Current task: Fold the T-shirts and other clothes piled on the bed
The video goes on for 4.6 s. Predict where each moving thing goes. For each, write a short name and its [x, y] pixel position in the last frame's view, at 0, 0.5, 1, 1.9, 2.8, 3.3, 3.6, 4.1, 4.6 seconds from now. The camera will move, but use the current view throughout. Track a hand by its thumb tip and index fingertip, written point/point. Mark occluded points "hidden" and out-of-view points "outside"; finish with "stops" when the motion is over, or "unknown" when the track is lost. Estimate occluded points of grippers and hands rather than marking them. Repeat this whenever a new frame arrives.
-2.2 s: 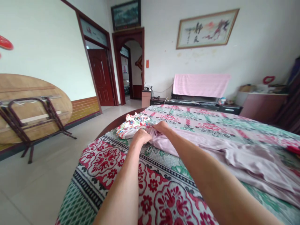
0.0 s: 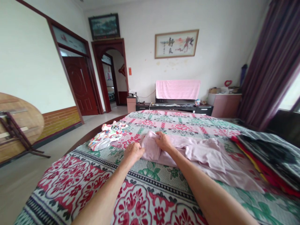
pale pink shirt: [193, 154] [194, 155] [197, 153] [196, 154] [201, 157] [199, 157] [200, 157] [200, 158] [183, 161]
left hand: [143, 148]/[141, 152] [147, 145]/[141, 155] [148, 144]/[141, 155] [148, 150]/[145, 155] [186, 145]/[183, 147] [178, 154]/[173, 152] [181, 155]/[173, 159] [176, 150]/[175, 151] [156, 141]/[157, 139]
right hand: [158, 139]/[156, 133] [162, 140]/[159, 133] [168, 142]/[163, 134] [164, 137]/[160, 135] [193, 136]/[189, 131] [194, 148]/[193, 133] [204, 140]/[215, 138] [211, 147]/[213, 142] [195, 138]/[189, 136]

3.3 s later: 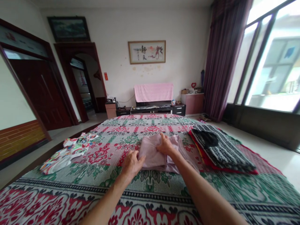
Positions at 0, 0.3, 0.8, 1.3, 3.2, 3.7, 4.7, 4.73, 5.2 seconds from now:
pale pink shirt: [162, 154] [162, 154] [163, 155] [147, 161] [145, 162] [147, 162] [137, 159] stops
left hand: [143, 155]/[140, 154] [144, 157]/[139, 162] [141, 153]/[141, 153] [123, 148]/[124, 145] [78, 160]/[77, 150] [121, 158]/[116, 160] [113, 156]/[108, 144] [112, 156]/[108, 143] [112, 153]/[112, 145]
right hand: [158, 147]/[158, 133] [166, 138]/[175, 134] [172, 143]/[175, 138] [156, 138]/[153, 137] [158, 140]/[155, 136] [153, 141]/[154, 144] [140, 142]/[140, 143] [141, 142]/[141, 144] [144, 138]/[142, 140]

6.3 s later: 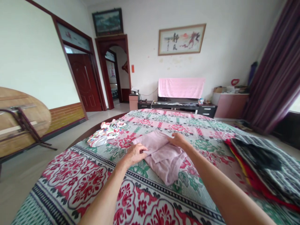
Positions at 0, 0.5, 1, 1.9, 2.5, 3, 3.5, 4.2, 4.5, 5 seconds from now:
pale pink shirt: [161, 154] [162, 155] [163, 153] [153, 147] [153, 148] [167, 157] [164, 156] [166, 178] [166, 178] [167, 159]
left hand: [146, 155]/[148, 152] [146, 150]/[150, 148] [152, 170]/[159, 161] [141, 146]/[142, 147] [140, 148]/[138, 145] [151, 151]/[149, 150] [147, 147]/[145, 150] [145, 147]/[142, 152] [147, 152]/[144, 155] [152, 138]/[151, 138]
right hand: [171, 139]/[170, 138] [169, 134]/[167, 131] unknown

